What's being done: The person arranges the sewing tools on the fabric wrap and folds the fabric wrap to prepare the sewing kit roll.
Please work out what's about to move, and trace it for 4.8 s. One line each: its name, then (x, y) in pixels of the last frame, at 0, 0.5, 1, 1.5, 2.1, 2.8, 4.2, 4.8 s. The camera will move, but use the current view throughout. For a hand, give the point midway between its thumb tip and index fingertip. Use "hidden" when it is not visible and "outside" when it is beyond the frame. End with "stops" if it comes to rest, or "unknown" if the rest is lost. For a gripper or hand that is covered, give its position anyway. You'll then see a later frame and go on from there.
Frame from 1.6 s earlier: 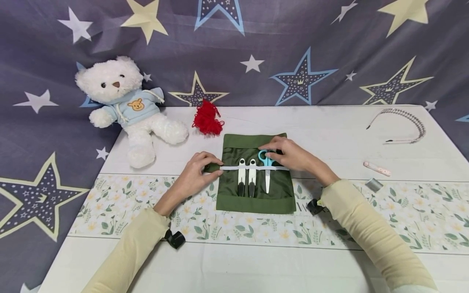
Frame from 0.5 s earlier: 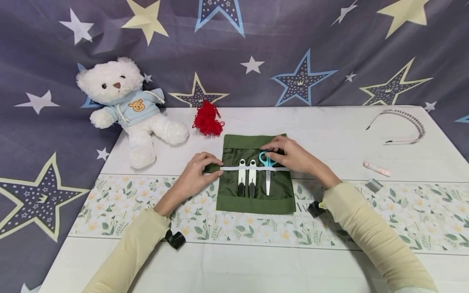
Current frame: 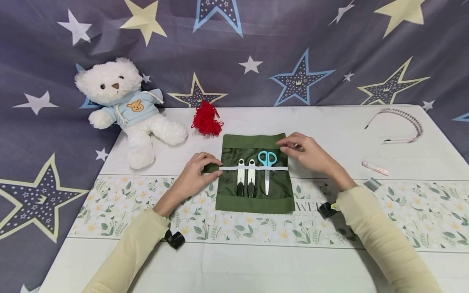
small pale pink stick-shaped tool: (375, 168) (375, 168) (375, 168) (375, 168) (375, 167) (374, 166) (350, 150) (327, 148)
right hand: (275, 146) (311, 143) (351, 148) (370, 156) (379, 169) (380, 169) (355, 149) (331, 146)

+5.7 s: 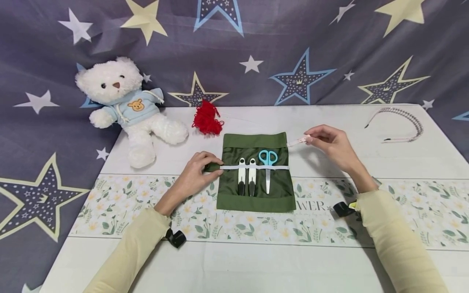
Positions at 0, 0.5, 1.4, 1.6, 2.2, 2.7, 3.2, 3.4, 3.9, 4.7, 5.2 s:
small pale pink stick-shaped tool: (298, 142) (282, 139) (247, 143) (241, 148) (234, 156) (231, 157) (230, 157) (229, 158) (228, 162) (227, 163) (226, 167)
right hand: (301, 138) (284, 134) (248, 137) (242, 141) (231, 149) (227, 150) (226, 147) (225, 149) (222, 153) (222, 154) (221, 159)

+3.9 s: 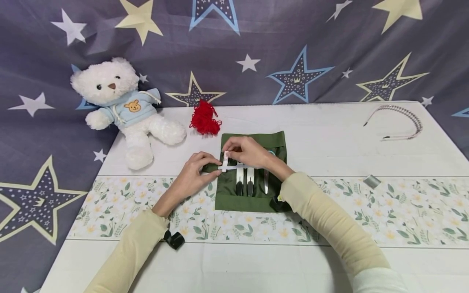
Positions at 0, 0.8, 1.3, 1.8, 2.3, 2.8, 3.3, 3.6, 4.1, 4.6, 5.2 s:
left hand: (217, 168) (216, 168) (216, 168) (217, 168) (217, 168) (217, 167) (225, 162) (237, 162) (253, 161) (260, 163) (266, 165)
right hand: (220, 153) (220, 155) (219, 159) (219, 160) (224, 154) (253, 144) (299, 144) (328, 149) (364, 162) (372, 177) (372, 182)

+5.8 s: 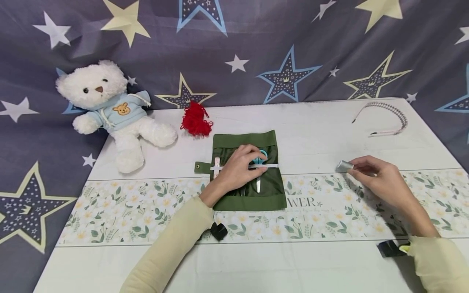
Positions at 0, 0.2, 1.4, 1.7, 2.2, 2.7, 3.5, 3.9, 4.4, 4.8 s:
small gray thread spool: (344, 167) (331, 163) (280, 155) (277, 157) (273, 159) (271, 159) stops
right hand: (343, 168) (329, 163) (278, 155) (275, 154) (269, 155) stops

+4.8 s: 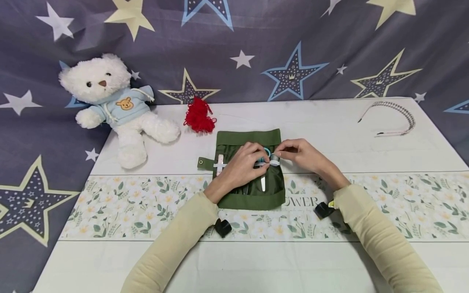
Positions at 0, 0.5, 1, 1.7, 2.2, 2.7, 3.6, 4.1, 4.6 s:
right hand: (270, 154) (270, 155) (270, 156) (271, 158) (270, 159) (270, 159) (274, 145) (281, 136) (279, 132)

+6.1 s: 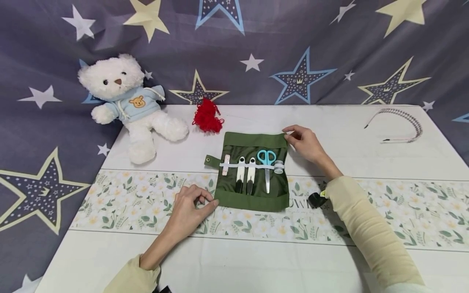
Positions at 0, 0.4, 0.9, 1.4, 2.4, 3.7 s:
green fabric tool wrap: (254, 171) (254, 170) (257, 169) (260, 165) (270, 163) (270, 166)
small pale pink stick-shaped tool: (226, 165) (227, 164) (233, 155) (243, 145) (263, 141) (268, 141)
small gray thread spool: (278, 167) (279, 168) (281, 175) (281, 177) (276, 185) (269, 186)
left hand: (211, 202) (210, 200) (206, 182) (209, 161) (225, 139) (231, 159)
right hand: (279, 134) (282, 136) (294, 144) (304, 156) (310, 188) (304, 198)

